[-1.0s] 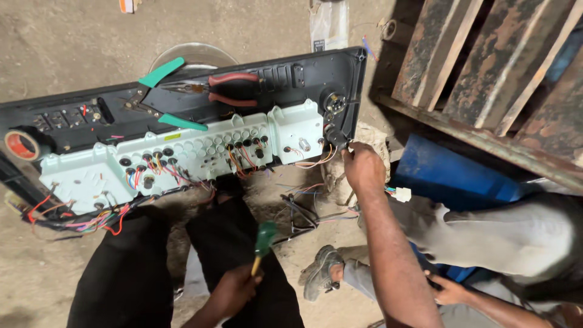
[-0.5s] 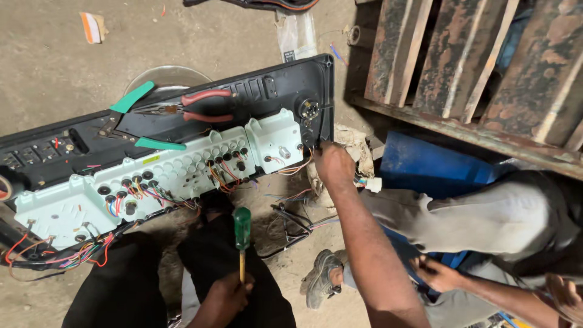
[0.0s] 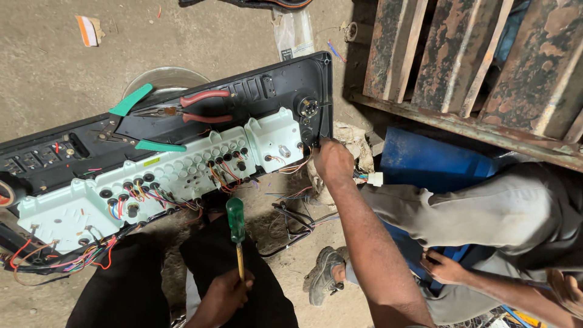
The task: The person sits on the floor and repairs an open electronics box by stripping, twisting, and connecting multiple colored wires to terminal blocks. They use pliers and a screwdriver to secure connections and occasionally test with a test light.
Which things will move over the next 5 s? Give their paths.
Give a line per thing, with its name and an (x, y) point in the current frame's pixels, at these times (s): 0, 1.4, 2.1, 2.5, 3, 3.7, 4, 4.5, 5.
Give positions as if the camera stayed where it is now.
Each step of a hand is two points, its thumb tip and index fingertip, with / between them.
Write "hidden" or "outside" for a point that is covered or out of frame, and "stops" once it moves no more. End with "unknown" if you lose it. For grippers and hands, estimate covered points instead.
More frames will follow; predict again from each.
green-handled screwdriver: (239, 242) (221, 229) (222, 226) (223, 223) (223, 225) (229, 222) (289, 224) (282, 214) (270, 208)
grey red-tipped switch with cable: (313, 144) (372, 174) (326, 156) (320, 148) (332, 152) (353, 154) (335, 179) (321, 184) (331, 173)
left hand: (250, 282)/(251, 281) (236, 280)/(238, 278) (240, 279)/(241, 277) (241, 277)/(241, 277) (240, 280)/(241, 279) (240, 275)/(240, 273) (239, 265)/(239, 256) (233, 265)/(233, 254) (229, 266)/(228, 255)
right hand: (314, 150)/(322, 145) (348, 185)/(346, 174) (323, 161)/(328, 158) (320, 154)/(323, 148) (336, 163)/(338, 156) (336, 165)/(337, 164) (327, 191)/(333, 182) (326, 194)/(326, 187) (335, 183)/(338, 176)

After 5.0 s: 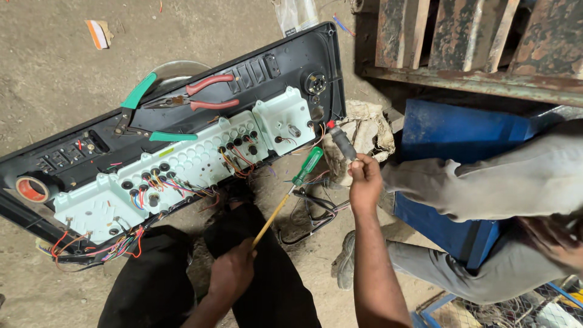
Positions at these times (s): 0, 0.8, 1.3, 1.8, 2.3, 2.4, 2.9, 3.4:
green-handled screwdriver: (289, 193) (289, 191) (285, 191) (284, 191) (277, 189) (280, 188) (310, 181) (307, 76)
grey red-tipped switch with cable: (345, 148) (323, 121) (341, 138) (351, 120) (336, 75) stops
left hand: (253, 251)/(251, 241) (253, 252)/(251, 241) (252, 252)/(250, 243) (253, 252)/(251, 243) (248, 252)/(246, 242) (249, 251)/(247, 242) (270, 254)/(267, 233) (270, 245)/(267, 230)
right hand: (354, 162)/(356, 155) (334, 123)/(334, 118) (352, 150)/(355, 142) (359, 140)/(363, 133) (340, 110)/(344, 100) (341, 122)/(341, 113) (303, 191)/(302, 176) (320, 121)/(322, 109)

